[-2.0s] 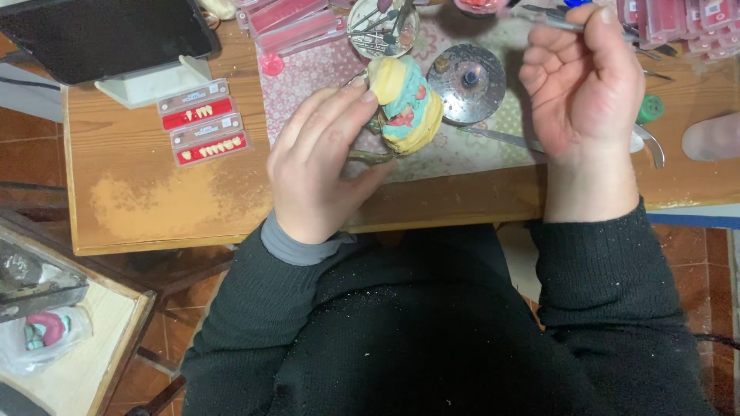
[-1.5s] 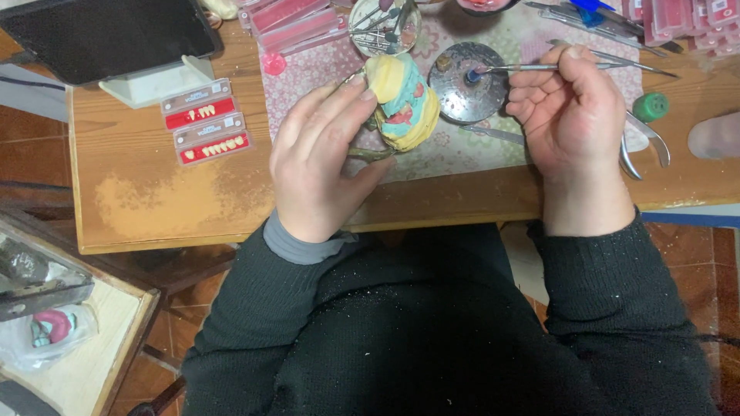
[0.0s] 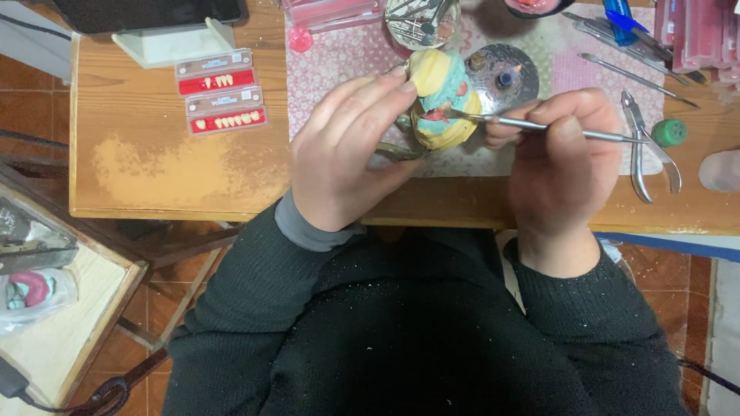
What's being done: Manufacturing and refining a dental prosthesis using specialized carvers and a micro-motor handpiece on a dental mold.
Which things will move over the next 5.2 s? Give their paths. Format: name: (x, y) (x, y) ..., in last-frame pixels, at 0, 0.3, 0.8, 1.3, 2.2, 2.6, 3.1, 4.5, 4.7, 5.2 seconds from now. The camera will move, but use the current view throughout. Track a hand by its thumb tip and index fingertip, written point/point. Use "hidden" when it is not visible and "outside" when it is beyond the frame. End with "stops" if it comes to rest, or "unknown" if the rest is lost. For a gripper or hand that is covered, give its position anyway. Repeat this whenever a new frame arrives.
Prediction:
metal wax carver: (543, 127) (540, 124) (523, 160) (504, 178) (513, 190) (525, 191) (668, 38) (602, 63) (584, 73) (586, 76)
right hand: (565, 124)/(540, 126) (573, 119)/(546, 123) (531, 152)/(513, 144) (489, 171)/(487, 157) (494, 172)/(497, 162) (500, 170)/(502, 158) (714, 40)/(666, 45) (632, 53)/(607, 64) (614, 66)/(590, 73) (620, 70)/(592, 76)

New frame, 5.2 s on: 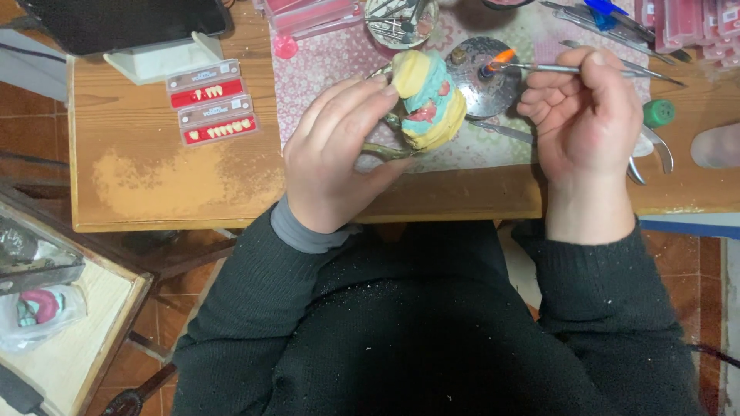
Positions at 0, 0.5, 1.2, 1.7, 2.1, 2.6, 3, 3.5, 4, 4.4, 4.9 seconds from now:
metal wax carver: (567, 69) (524, 147) (514, 169) (501, 178) (502, 185) (493, 193) (503, 190) (552, 150) (614, 85) (572, 77) (585, 76)
articulator with yellow and teal dental molds: (416, 104) (417, 107) (416, 108) (414, 108) (413, 109) (417, 109) (417, 111) (421, 112) (428, 119) (425, 115) (425, 113)
left hand: (412, 153)/(389, 91) (407, 160)/(392, 97) (407, 159)/(389, 97) (408, 159)/(388, 98) (407, 163)/(386, 101) (405, 164)/(389, 100) (408, 164)/(390, 100) (410, 164)/(394, 101) (410, 170)/(406, 110) (412, 170)/(397, 105) (404, 165)/(399, 100)
right hand: (599, 62)/(572, 70) (539, 135)/(513, 139) (515, 171)/(507, 153) (492, 176)/(490, 162) (494, 178)/(492, 167) (481, 185)/(475, 177) (495, 180)/(487, 173) (548, 138)/(538, 142) (650, 66)/(606, 94) (596, 67)/(560, 73) (610, 63)/(569, 71)

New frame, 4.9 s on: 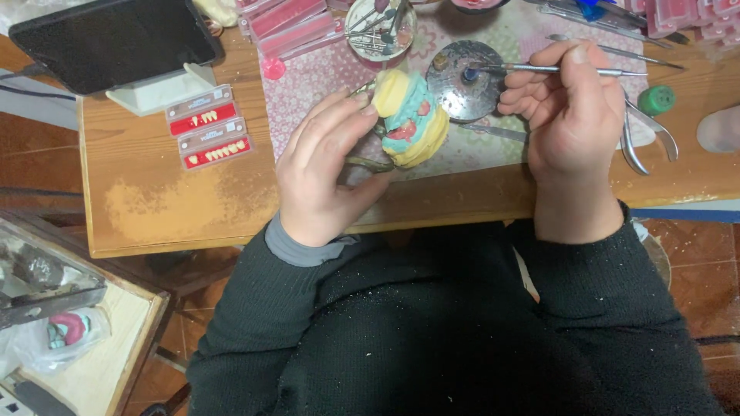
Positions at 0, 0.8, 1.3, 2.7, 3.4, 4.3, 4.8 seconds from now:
metal wax carver: (562, 70) (559, 72) (556, 74) (498, 141) (499, 153) (502, 158) (500, 163)
articulator with yellow and teal dental molds: (400, 121) (398, 123) (397, 125) (397, 135) (395, 140) stops
left hand: (387, 173)/(370, 113) (389, 172)/(367, 110) (391, 175)/(366, 116) (386, 181)/(367, 126) (386, 186)/(369, 131) stops
right hand: (584, 56)/(546, 67) (585, 58)/(549, 74) (585, 59)/(550, 75) (499, 133)/(487, 141) (499, 146)/(486, 148) (500, 147)/(488, 151) (497, 155)/(484, 156)

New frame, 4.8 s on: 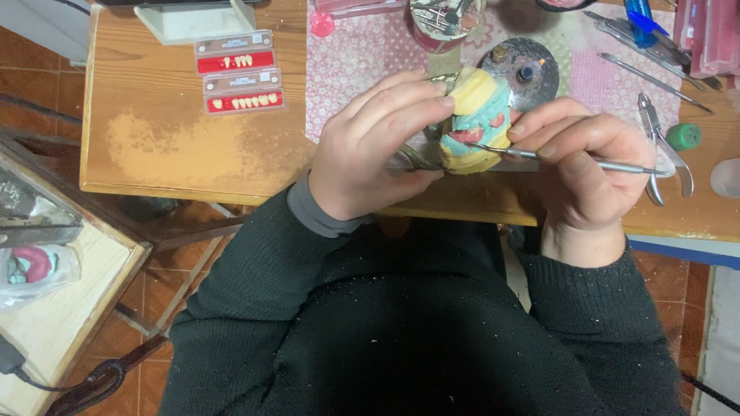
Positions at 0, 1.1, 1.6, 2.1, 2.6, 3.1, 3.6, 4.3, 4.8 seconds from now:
metal wax carver: (571, 161) (570, 160) (569, 158) (562, 161) (579, 146) (572, 143) (573, 137) (666, 47) (569, 133)
right hand: (572, 151)/(551, 151) (576, 153)/(550, 153) (568, 152)/(547, 151) (556, 151)/(540, 150) (589, 136)/(565, 138) (587, 135)/(558, 131) (599, 135)/(561, 139) (666, 30)/(644, 31) (523, 131)/(550, 129)

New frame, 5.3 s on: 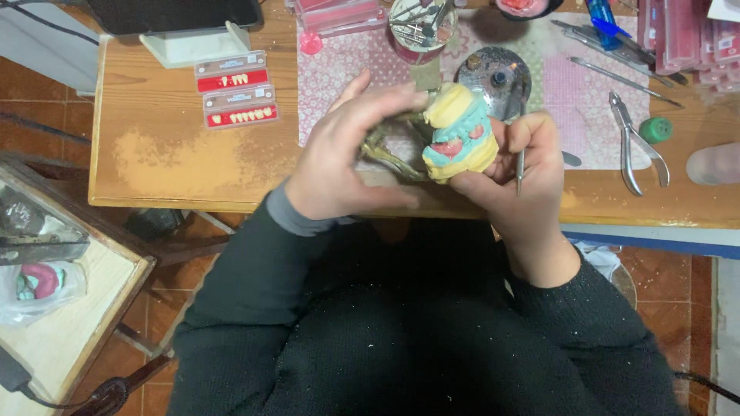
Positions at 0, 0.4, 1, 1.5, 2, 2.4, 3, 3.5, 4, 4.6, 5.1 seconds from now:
metal wax carver: (521, 144) (505, 137) (518, 153) (518, 173) (493, 143) (590, 106) (585, 122) (578, 114) (543, 125) stops
articulator with yellow and teal dental molds: (445, 135) (440, 136) (420, 127) (413, 139) (396, 126) (374, 111) (383, 97) (381, 99) (375, 105) stops
left hand: (414, 190)/(409, 100) (398, 135)/(419, 67) (379, 100)/(388, 47) (359, 92)/(364, 44) (348, 89)/(340, 33) (349, 77)/(340, 35) (361, 67)/(354, 34) (359, 107)/(340, 51) (159, 140)/(162, 131) (215, 131)/(213, 122) (225, 135)/(209, 131)
right hand: (456, 172)/(509, 148) (453, 178)/(500, 153) (438, 183)/(500, 163) (426, 209)/(499, 188) (428, 194)/(483, 163) (542, 142)/(553, 123) (588, 120)/(583, 116) (571, 135)/(576, 111) (488, 197)/(485, 185) (253, 223)/(253, 131) (262, 225)/(252, 127)

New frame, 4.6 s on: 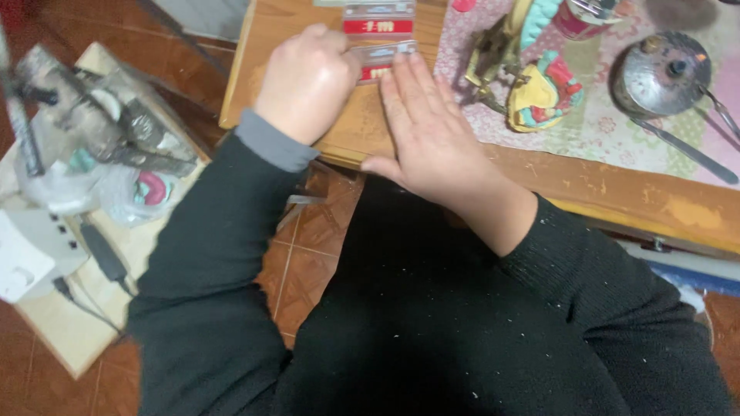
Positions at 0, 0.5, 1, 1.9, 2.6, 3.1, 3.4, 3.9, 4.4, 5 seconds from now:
small artificial tooth: hidden hidden hidden hidden (358, 75) (284, 185) (312, 231) (307, 245) hidden hidden
gray micro-motor handpiece: (101, 248) (101, 248) (101, 248) (101, 248) (101, 248) (101, 248) (101, 248) (101, 248) (92, 218) (161, 220)
left hand: (348, 65)/(348, 56) (355, 72)/(342, 65) (363, 79)/(366, 64) (358, 72)/(353, 54) (364, 84)/(349, 70) (281, 197)/(272, 190) (293, 254)/(282, 248) (281, 278)/(278, 267) (151, 213)/(154, 216) (203, 265)/(198, 257)
right hand: (362, 167)/(390, 72) (369, 171)/(391, 66) (371, 169)/(395, 67) (369, 172)/(393, 69) (367, 173)/(394, 72) (346, 205)/(332, 122) (313, 236)/(305, 236) (307, 232)/(315, 240) (301, 230)/(268, 210) (175, 218)/(167, 219)

